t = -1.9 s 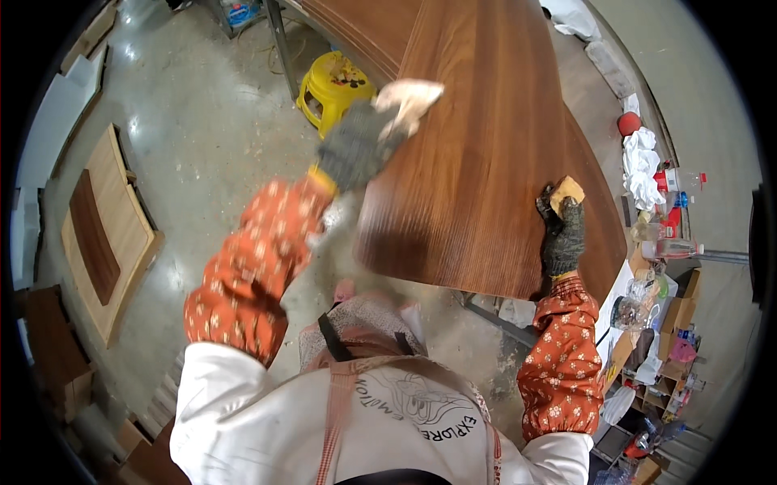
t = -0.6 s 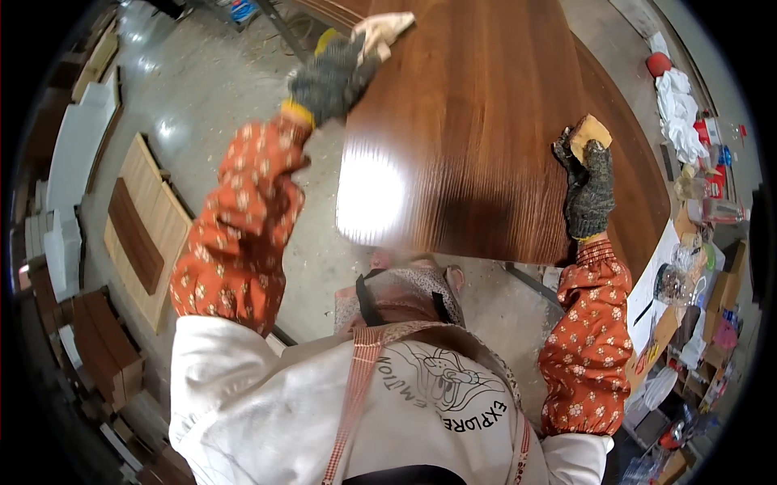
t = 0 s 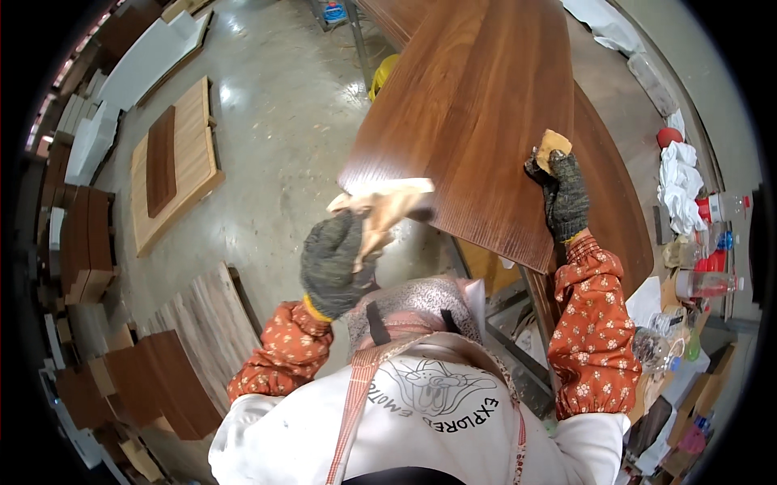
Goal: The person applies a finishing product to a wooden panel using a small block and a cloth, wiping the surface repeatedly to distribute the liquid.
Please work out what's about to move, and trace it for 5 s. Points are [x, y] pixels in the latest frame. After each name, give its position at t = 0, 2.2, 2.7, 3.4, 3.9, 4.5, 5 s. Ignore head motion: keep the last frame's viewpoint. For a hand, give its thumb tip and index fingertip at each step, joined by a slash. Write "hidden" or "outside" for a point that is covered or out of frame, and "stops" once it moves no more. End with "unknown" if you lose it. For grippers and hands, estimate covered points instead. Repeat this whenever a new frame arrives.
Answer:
dark brown wooden panel with rounded corners: [483, 103] [486, 42] [442, 43] [475, 73] [500, 96] [504, 35] [476, 28]
stained cream cloth: [381, 212] [345, 160] [262, 156] [314, 70] [429, 13] [465, 19] [444, 43]
small yellow and brown sanding block: [552, 148] [372, 71] [505, 20] [574, 72] [560, 44] [428, 21] [333, 16]
left hand: [370, 241]/[366, 215] [324, 127]/[325, 125] [237, 132]/[240, 129] [315, 53]/[314, 58] [455, 23]/[454, 1] [438, 41]/[435, 20] [345, 21]/[328, 3]
right hand: [560, 157]/[550, 146] [373, 70]/[378, 72] [508, 21]/[502, 22] [572, 66]/[579, 74] [571, 49]/[557, 42] [442, 27]/[432, 17] [436, 43]/[459, 25]

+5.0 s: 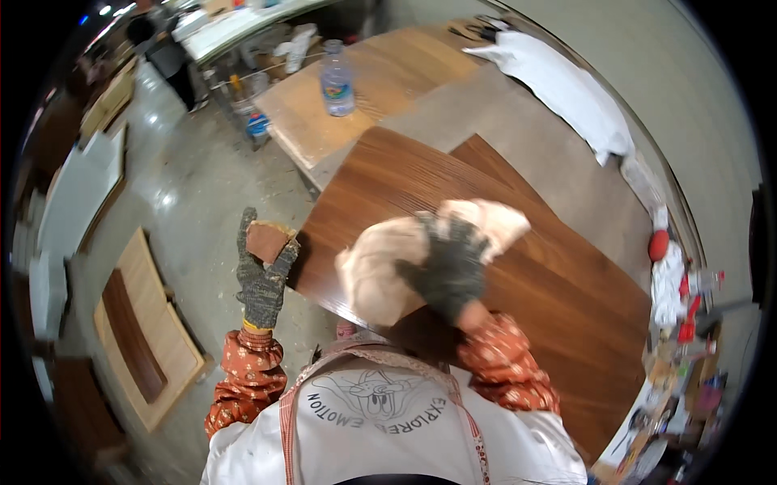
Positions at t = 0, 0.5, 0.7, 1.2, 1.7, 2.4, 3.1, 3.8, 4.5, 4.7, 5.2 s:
dark brown wooden panel with rounded corners: [486, 297] [490, 273] [513, 283] [500, 293] [491, 282] [465, 271] [448, 282] [441, 271] [448, 272] [450, 278] [453, 277]
stained cream cloth: [425, 252] [580, 257] [468, 189] [583, 242] [434, 155] [532, 201] [355, 151] [375, 132] [368, 127] [335, 177] [332, 158]
small yellow and brown sanding block: [268, 240] [295, 231] [284, 229] [262, 230] [279, 235] [286, 232] [305, 239] [299, 237] [297, 233] [299, 232] [291, 228]
left hand: [288, 248]/[252, 214] [310, 239]/[276, 202] [305, 239]/[273, 207] [283, 237]/[259, 208] [297, 241]/[262, 214] [307, 238]/[263, 209] [317, 253]/[286, 220] [313, 251]/[279, 214] [313, 244]/[276, 209] stops
right hand: [413, 252]/[438, 210] [560, 240]/[580, 234] [451, 192]/[474, 168] [586, 240]/[602, 236] [423, 170]/[429, 149] [535, 214]/[542, 192] [357, 179]/[356, 152] [368, 136]/[382, 120] [365, 160]/[354, 143] [344, 197]/[323, 174] [344, 186]/[331, 170]

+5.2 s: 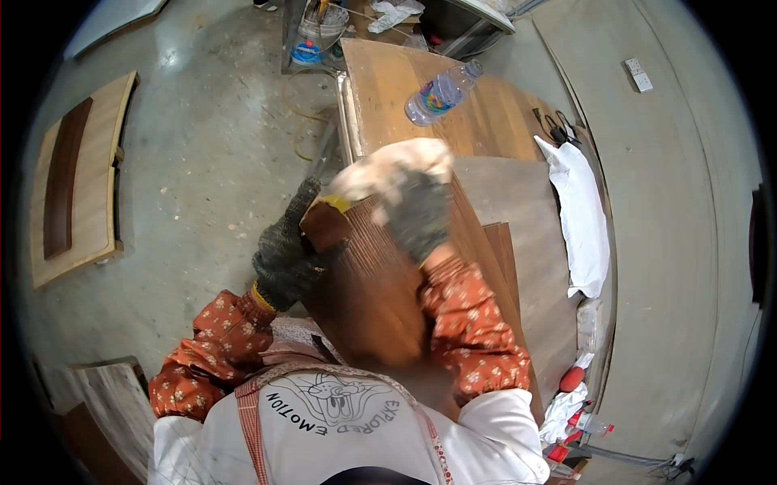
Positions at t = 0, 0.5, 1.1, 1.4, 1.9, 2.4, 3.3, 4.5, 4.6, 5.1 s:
dark brown wooden panel with rounded corners: [415, 330] [426, 341] [426, 341] [426, 341] [426, 341] [426, 341] [426, 341] [424, 345] [423, 346] [438, 343]
stained cream cloth: [395, 170] [469, 236] [477, 244] [476, 245] [498, 259] [477, 256] [535, 331] [530, 388] [529, 390] [480, 200]
small yellow and brown sanding block: [325, 224] [366, 141] [395, 130] stops
clear plastic bottle with blue label: [442, 93] [442, 93] [442, 93] [442, 95] [486, 180] [511, 222] [462, 101] [473, 115] stops
left hand: [335, 246]/[312, 187] [362, 149]/[370, 123] [398, 104]/[419, 67] [436, 115]/[439, 74] [449, 158]/[504, 154] [485, 207]/[516, 216] [457, 114]/[458, 81] [353, 271]/[366, 230] [358, 277]/[370, 236] [367, 285]/[364, 244]
right hand: [386, 203]/[385, 178] [458, 259]/[483, 243] [462, 266]/[492, 256] [469, 266]/[494, 259] [480, 251]/[498, 238] [459, 253]/[459, 243] [520, 346]/[532, 346] [516, 384]/[528, 383] [517, 389]/[526, 389] [465, 223]/[479, 202]

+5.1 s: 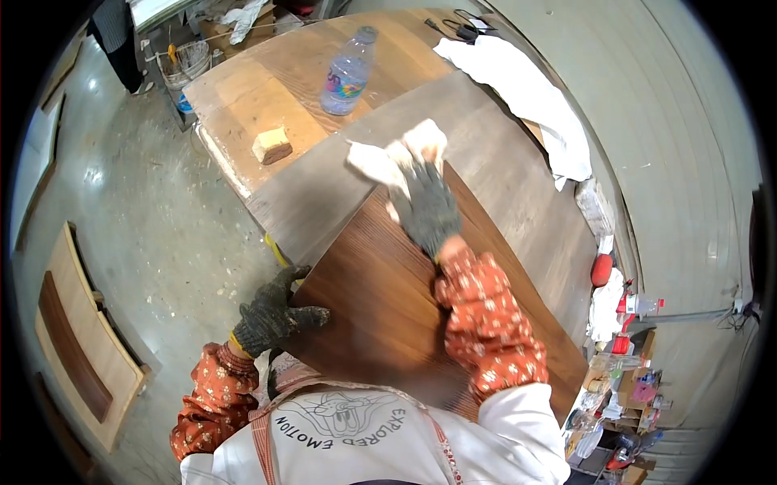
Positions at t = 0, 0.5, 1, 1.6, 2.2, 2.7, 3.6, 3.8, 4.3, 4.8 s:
dark brown wooden panel with rounded corners: [437, 318] [424, 330] [409, 330] [438, 333] [430, 332] [423, 343] [437, 342] [441, 339] [445, 340] [451, 331]
stained cream cloth: [401, 158] [317, 216] [323, 215] [276, 319] [321, 220] [372, 162] [352, 205] [274, 300] [259, 288] [233, 317]
left hand: [324, 314]/[307, 271] [318, 312]/[308, 262] [318, 308]/[301, 255] [344, 354]/[351, 326] [361, 350]/[357, 326] [320, 351]/[345, 340] [356, 344]/[354, 328] [360, 344]/[360, 330] [356, 343]/[359, 338] [347, 328]/[351, 321]
right hand: [397, 190]/[402, 160] [327, 268]/[310, 227] [329, 258]/[318, 211] [311, 313]/[291, 279] [347, 257]/[336, 206] [378, 190]/[379, 168] [370, 240]/[367, 212] [324, 319]/[298, 283] [297, 307]/[269, 285] [260, 320]/[239, 313]

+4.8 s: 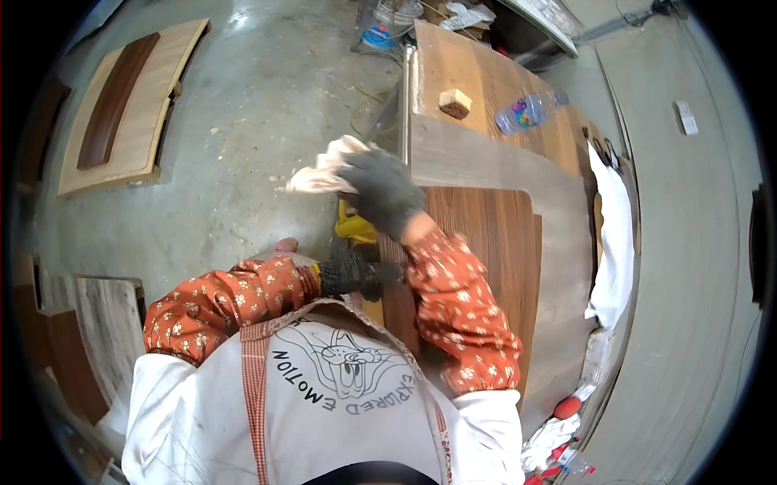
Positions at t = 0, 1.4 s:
dark brown wooden panel with rounded corners: [459, 337] [540, 325]
stained cream cloth: [330, 170] [479, 312]
left hand: [386, 268]/[389, 269] [504, 174]/[504, 177]
right hand: [346, 192]/[338, 172] [454, 333]/[477, 339]

